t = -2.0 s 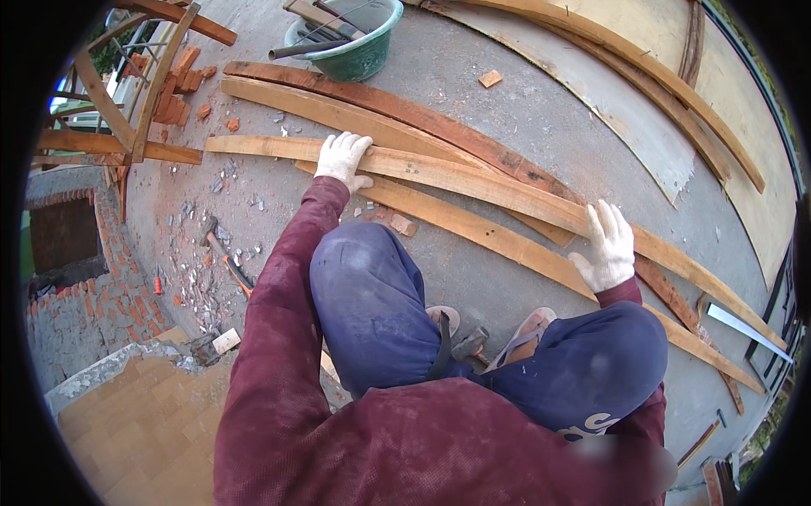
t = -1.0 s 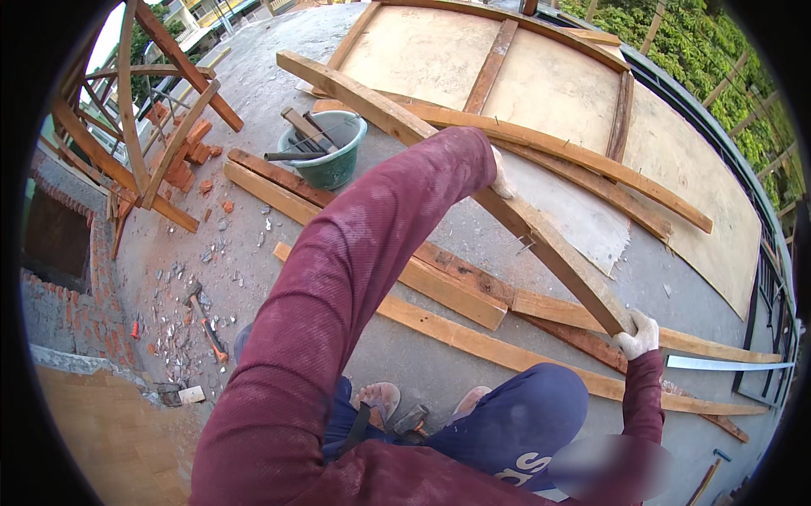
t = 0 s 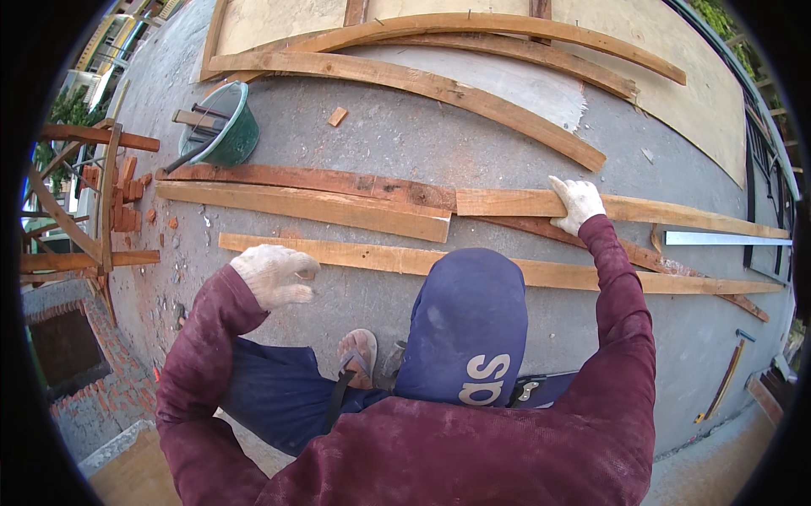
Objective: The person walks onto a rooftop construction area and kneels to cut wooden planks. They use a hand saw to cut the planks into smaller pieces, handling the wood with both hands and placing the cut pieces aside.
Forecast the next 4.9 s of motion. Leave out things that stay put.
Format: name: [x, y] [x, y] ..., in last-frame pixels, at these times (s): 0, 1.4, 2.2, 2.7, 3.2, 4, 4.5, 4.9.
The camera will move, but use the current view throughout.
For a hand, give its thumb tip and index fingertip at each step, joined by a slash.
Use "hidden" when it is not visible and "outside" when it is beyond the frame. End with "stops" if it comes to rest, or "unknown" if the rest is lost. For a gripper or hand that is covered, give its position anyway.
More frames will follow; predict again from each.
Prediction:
long light wooden plank: [646, 211] [569, 201] [419, 205] [427, 247] [452, 245] stops
thick orange-tan wooden plank: [304, 206] [304, 206] [304, 206] [304, 206] [304, 206] [256, 209] [278, 234] [280, 242]
left hand: [306, 294]/[307, 266] [324, 216]/[325, 179] [208, 236]/[204, 198] [332, 225]/[328, 182] [321, 212]/[321, 177] [301, 213]/[297, 182] [426, 230]/[428, 203] [346, 246]/[357, 219]
right hand: [556, 221]/[553, 180] [550, 215]/[535, 163] [439, 232]/[449, 203] [455, 251]/[450, 226] [417, 214]/[395, 169] [407, 201]/[391, 163] [541, 237]/[525, 197] [572, 259]/[560, 223]

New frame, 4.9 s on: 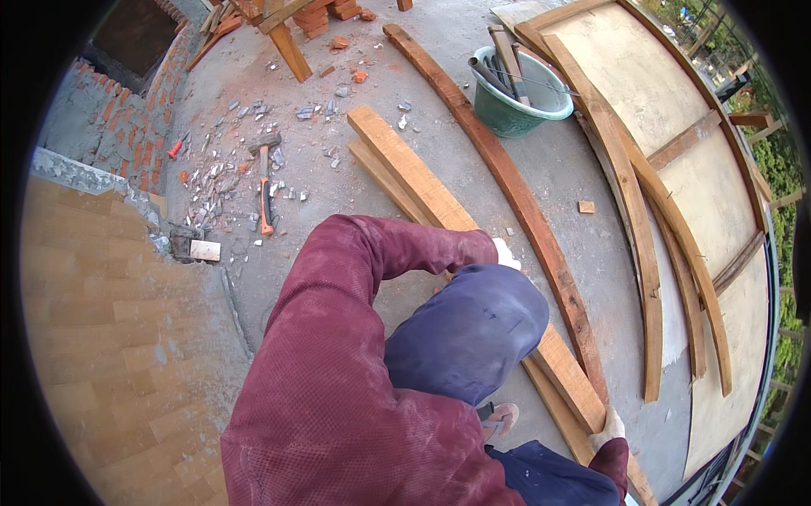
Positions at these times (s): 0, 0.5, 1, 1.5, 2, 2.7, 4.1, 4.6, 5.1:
thick orange-tan wooden plank: [466, 234] [469, 241] [469, 243] [476, 252] [480, 291] [562, 365] [489, 251] [502, 245] [522, 250]
left hand: [506, 297]/[527, 287] [525, 279]/[548, 255] [350, 126]/[350, 136] [348, 126]/[345, 136] [326, 119]/[334, 125] [568, 342]/[553, 328] [485, 233]/[486, 225] [491, 233]/[513, 209] [543, 318]/[580, 295]
right hand: [590, 437]/[603, 410] [584, 417]/[604, 394] [584, 417]/[604, 397] [582, 419]/[605, 394] [581, 414]/[597, 395] [576, 407]/[593, 386] [426, 465]/[426, 471] [431, 464]/[448, 473] outside

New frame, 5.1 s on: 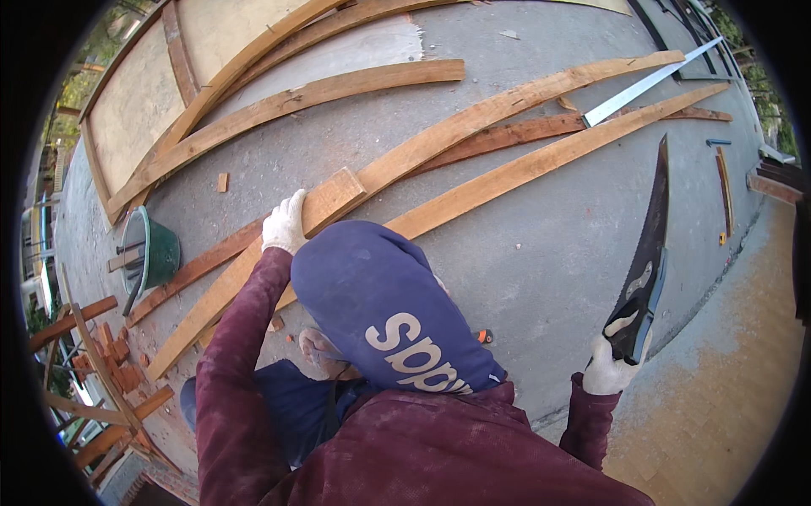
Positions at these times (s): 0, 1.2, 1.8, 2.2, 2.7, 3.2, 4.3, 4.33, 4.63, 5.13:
long light wooden plank: [380, 172] [380, 172] [380, 172] [380, 172] [380, 172] [380, 172] [380, 172] [380, 172] [330, 200] [296, 203]
thick orange-tan wooden plank: [253, 259] [257, 255] [244, 245] [201, 204] [302, 196] [297, 179] [216, 88] stops
hand saw with dark blade: [648, 259] [378, 271] [364, 257] [318, 252] [377, 229] [398, 222] [382, 200] [392, 200] [461, 138] [474, 188]
left hand: [319, 233]/[299, 190] [323, 232]/[304, 193] [302, 226]/[285, 181] [256, 137]/[244, 82] [330, 164]/[308, 92] [274, 233]/[255, 188] [327, 195]/[306, 135] [333, 220]/[313, 159] [321, 230]/[315, 193] [290, 242]/[281, 212]
right hand: [601, 339]/[621, 319] [465, 319]/[458, 284] [455, 292]/[454, 264] [477, 290]/[473, 275] [524, 294]/[525, 288] [528, 293]/[525, 277] [510, 314]/[522, 278] [513, 313]/[526, 274] [534, 294]/[566, 232] outside/[479, 472]

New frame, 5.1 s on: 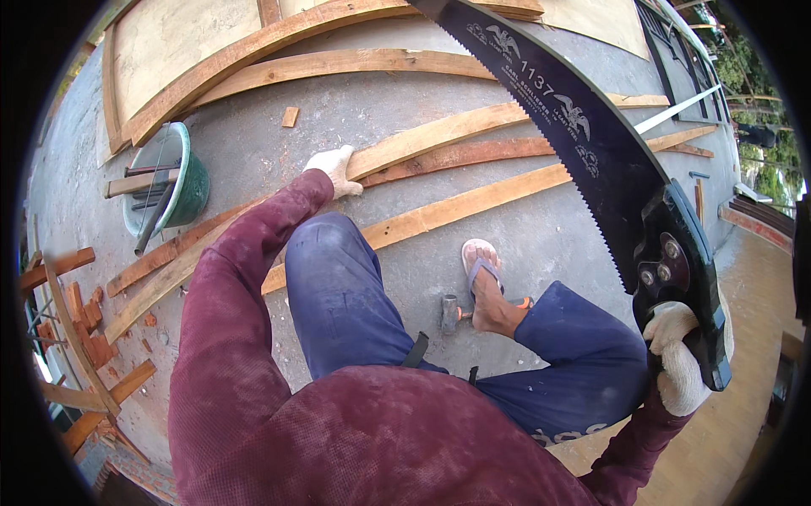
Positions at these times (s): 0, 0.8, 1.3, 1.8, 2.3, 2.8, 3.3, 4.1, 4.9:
long light wooden plank: [387, 153] [405, 177] [393, 196] [390, 197] [405, 191] stops
hand saw with dark blade: [615, 171] [470, 257] [457, 274] [444, 278] [469, 261] [469, 263] [459, 242] [446, 223] [441, 222]
left hand: [359, 193]/[350, 162] [366, 194]/[366, 183] [353, 223]/[339, 191] [370, 210]/[345, 196] [393, 211]/[369, 186] [393, 199]/[366, 186] [378, 183]/[368, 185] stops
right hand: [667, 341]/[675, 305] [499, 357]/[521, 320] [492, 350]/[502, 322] [481, 351]/[490, 322] [502, 341]/[512, 309] [507, 339]/[511, 311] [494, 316]/[502, 287] [482, 301]/[484, 272] [484, 301]/[485, 276]

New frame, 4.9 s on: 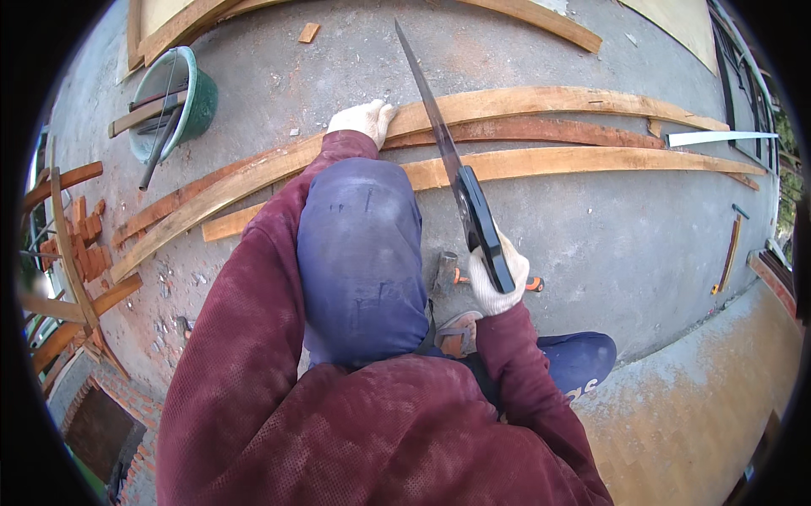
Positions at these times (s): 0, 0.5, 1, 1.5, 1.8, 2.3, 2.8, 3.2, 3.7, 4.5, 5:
hand saw with dark blade: [452, 162] [452, 154] [449, 152] [449, 146] [473, 217] [468, 205] [459, 172] [479, 232] [473, 209] [485, 239] [482, 239]
right hand: [484, 267]/[493, 237] [479, 248]/[485, 232] [472, 246]/[483, 215] [475, 248]/[483, 221] [498, 304]/[504, 274] [495, 293]/[497, 272] [485, 269]/[492, 234] [509, 317]/[507, 293] [498, 300]/[503, 266] [501, 333]/[506, 320] [501, 326]/[506, 301]

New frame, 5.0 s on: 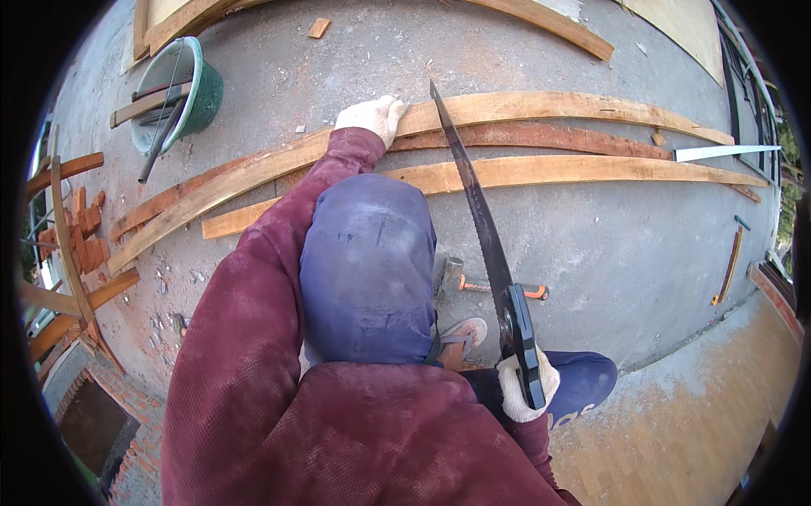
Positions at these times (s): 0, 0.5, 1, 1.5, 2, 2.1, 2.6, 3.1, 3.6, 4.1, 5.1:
long light wooden plank: [424, 116] [409, 114] [383, 124] [411, 123] [412, 108] [417, 111] [416, 124] [426, 123] stops
hand saw with dark blade: [492, 247] [449, 164] [414, 172] [422, 196] [444, 189] [460, 191] [480, 179] [490, 204] [480, 178] [478, 166] [476, 158]
left hand: [401, 102]/[390, 107] [386, 150]/[370, 110] [371, 156]/[345, 126] [369, 162]/[348, 122] [365, 149]/[343, 111] [386, 149]/[360, 113] [430, 150]/[409, 119] [424, 148]/[402, 117] [425, 148]/[402, 115] stops
right hand: [509, 336]/[514, 311] [470, 256]/[484, 222] [438, 274]/[452, 235] [454, 300]/[469, 258] [473, 310]/[504, 255] [490, 312]/[514, 261] [492, 278]/[508, 246] [511, 295]/[515, 269] [502, 273]/[505, 255] [509, 268]/[513, 243] [497, 249]/[501, 235]

